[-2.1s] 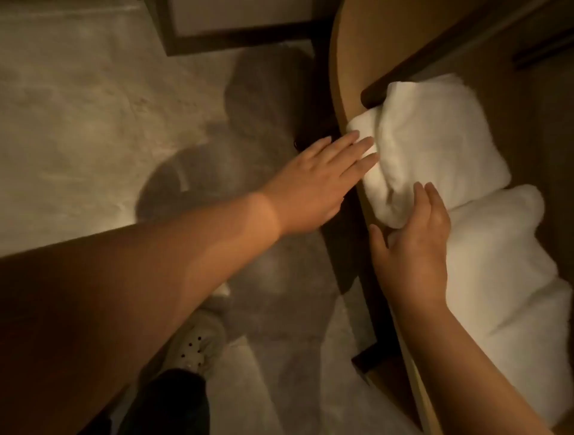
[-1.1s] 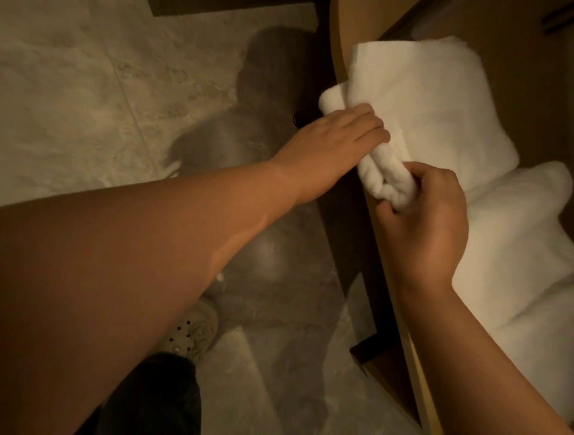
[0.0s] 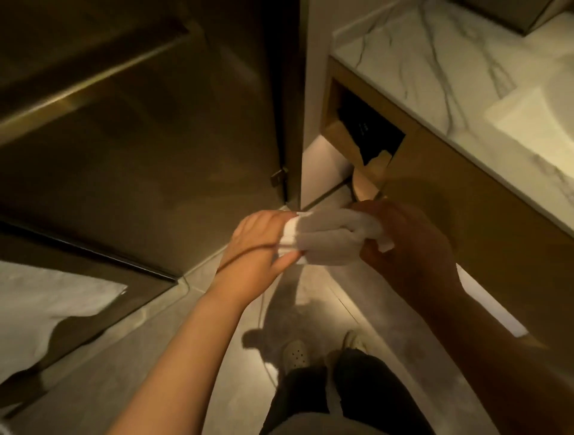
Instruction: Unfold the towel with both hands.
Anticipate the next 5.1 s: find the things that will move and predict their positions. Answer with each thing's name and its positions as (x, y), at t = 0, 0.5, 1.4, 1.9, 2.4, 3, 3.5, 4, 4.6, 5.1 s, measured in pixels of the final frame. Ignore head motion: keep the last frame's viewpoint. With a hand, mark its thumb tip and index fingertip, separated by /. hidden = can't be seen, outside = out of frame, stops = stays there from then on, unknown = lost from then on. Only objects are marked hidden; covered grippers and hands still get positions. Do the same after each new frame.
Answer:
small white towel: (327, 235) outside hidden hidden hidden hidden hidden hidden hidden hidden
left hand: (304, 250)/(298, 215) outside/(341, 383) unknown
right hand: (359, 244)/(358, 210) outside unknown

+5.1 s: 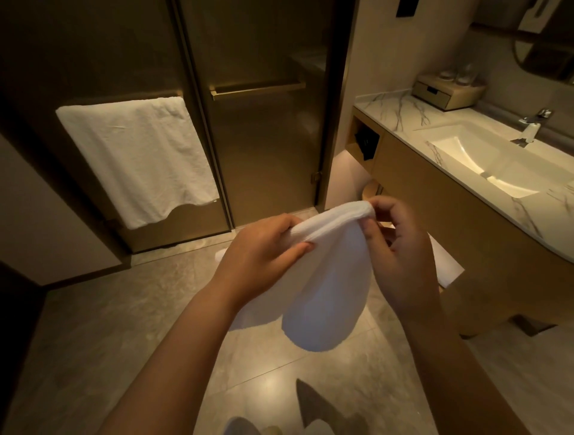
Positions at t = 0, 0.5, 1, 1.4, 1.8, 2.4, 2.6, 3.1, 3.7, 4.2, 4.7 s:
small white towel: (323, 280) (331, 276) (326, 268) (323, 273) (329, 266) (302, 270) (305, 254) (311, 252) (322, 287) (328, 285) (294, 311)
left hand: (312, 244)/(307, 231) (311, 249)/(305, 234) (313, 243)/(310, 227) (321, 241)/(325, 225) (317, 234)/(317, 212) (318, 220)/(320, 208) (310, 211)/(319, 206) (315, 208)/(328, 210) (289, 209)/(299, 203) (294, 207)/(298, 204) (325, 231)/(326, 222)
right hand: (360, 215)/(363, 199) (362, 214)/(362, 192) (361, 231)/(360, 213) (344, 238)/(341, 221) (349, 219)/(353, 201) (320, 245)/(323, 232) (300, 259)/(314, 224) (308, 253)/(321, 223) (358, 242)/(363, 226) (397, 247)/(399, 230) (331, 235)/(328, 223)

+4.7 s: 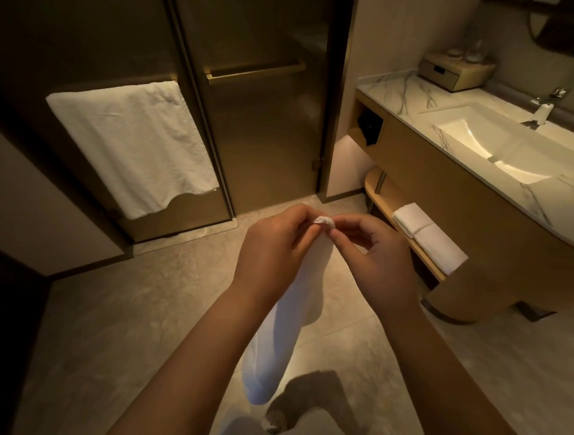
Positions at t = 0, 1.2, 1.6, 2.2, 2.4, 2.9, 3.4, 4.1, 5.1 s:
small white towel: (291, 309) (336, 267) (321, 280) (324, 270) (320, 276) (319, 274) (320, 274) (311, 285) (302, 301)
left hand: (323, 225)/(325, 215) (314, 229)/(310, 240) (327, 225)/(318, 223) (312, 227)/(298, 228) (327, 227)/(312, 226) (304, 231)/(286, 228) (330, 232)/(310, 226) (318, 234)/(308, 225) (318, 242)/(323, 212)
right hand: (330, 229)/(327, 216) (426, 168)/(425, 158) (338, 229)/(339, 209) (368, 208)/(371, 192) (344, 224)/(344, 204) (349, 210)/(344, 200) (334, 227)/(329, 221) (329, 226)/(321, 223) (317, 224)/(318, 211)

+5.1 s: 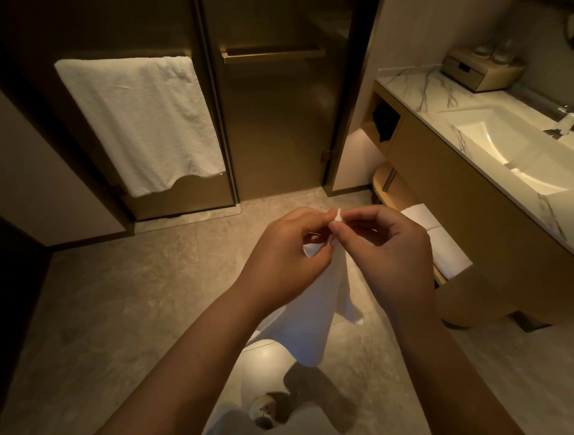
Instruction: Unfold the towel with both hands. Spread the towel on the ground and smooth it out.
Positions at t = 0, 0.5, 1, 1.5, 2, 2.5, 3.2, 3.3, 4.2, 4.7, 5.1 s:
small white towel: (314, 300) (312, 294) (305, 300) (327, 305) (344, 306) (358, 306) (336, 228) (328, 216) (347, 186) (363, 153) (333, 148)
left hand: (335, 240)/(343, 208) (325, 224)/(329, 205) (315, 227)/(320, 215) (266, 232)/(268, 224) (262, 230)/(261, 223) (276, 231)/(276, 225) (279, 180)/(279, 179) (275, 173)/(275, 172) (303, 150)/(303, 149) (319, 137)/(316, 137) (294, 127)/(293, 127)
right hand: (337, 222)/(339, 207) (333, 230)/(331, 211) (342, 227)/(338, 218) (399, 242)/(400, 228) (444, 257)/(432, 251) (450, 262)/(446, 256) (401, 196)/(397, 192) (391, 189)/(387, 186) (386, 158)/(382, 159) (391, 143)/(386, 144) (362, 134)/(360, 135)

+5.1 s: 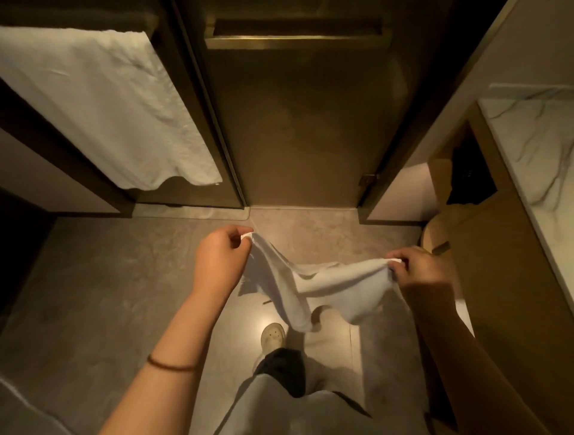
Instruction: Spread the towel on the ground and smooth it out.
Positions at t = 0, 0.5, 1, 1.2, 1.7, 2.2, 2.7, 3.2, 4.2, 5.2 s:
small white towel: (314, 287) (304, 225) (331, 197) (333, 195) (320, 188) (307, 227) (302, 242) (304, 245) (306, 246) (301, 247)
left hand: (247, 233)/(251, 226) (248, 190)/(253, 187) (276, 173)/(279, 172) (281, 168)/(284, 166) (279, 165)/(281, 165) (278, 220)/(281, 218) (285, 244)/(288, 243) (289, 258)/(289, 258) (305, 253)/(307, 247) (290, 258)/(292, 256)
right hand: (387, 260)/(383, 259) (375, 206)/(367, 204) (378, 190)/(376, 187) (381, 181)/(380, 177) (366, 173)/(363, 172) (332, 224)/(331, 223) (317, 249)/(315, 250) (316, 266)/(317, 268) (325, 244)/(326, 240) (314, 253)/(312, 247)

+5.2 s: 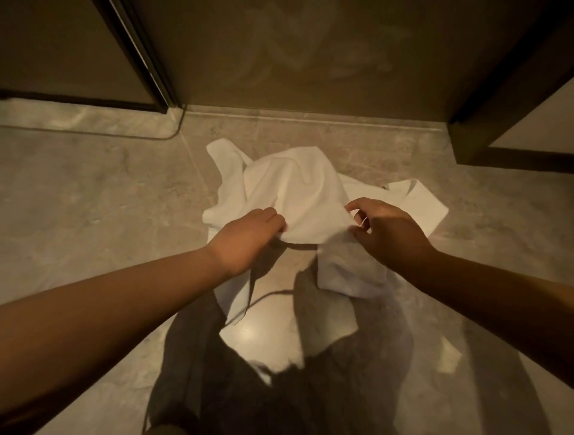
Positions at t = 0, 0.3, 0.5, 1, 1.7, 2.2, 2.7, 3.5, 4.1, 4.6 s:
small white towel: (309, 206) (300, 219) (300, 222) (307, 217) (308, 217) (311, 225) (312, 242) (322, 240) (324, 254) (328, 254)
left hand: (272, 240)/(279, 233) (254, 257)/(261, 250) (262, 265)/(261, 251) (302, 251)/(308, 213) (311, 244)/(317, 230) (294, 250)/(302, 243) (287, 268)/(303, 257) (302, 291)/(324, 249) (293, 311)/(322, 270) (323, 237)/(335, 196)
right hand: (351, 228)/(347, 208) (325, 247)/(318, 227) (321, 243)/(318, 229) (333, 247)/(340, 216) (350, 235)/(349, 219) (371, 219)/(367, 219) (392, 213)/(388, 206) (391, 287)/(385, 228) (414, 296)/(411, 229) (373, 244)/(381, 191)

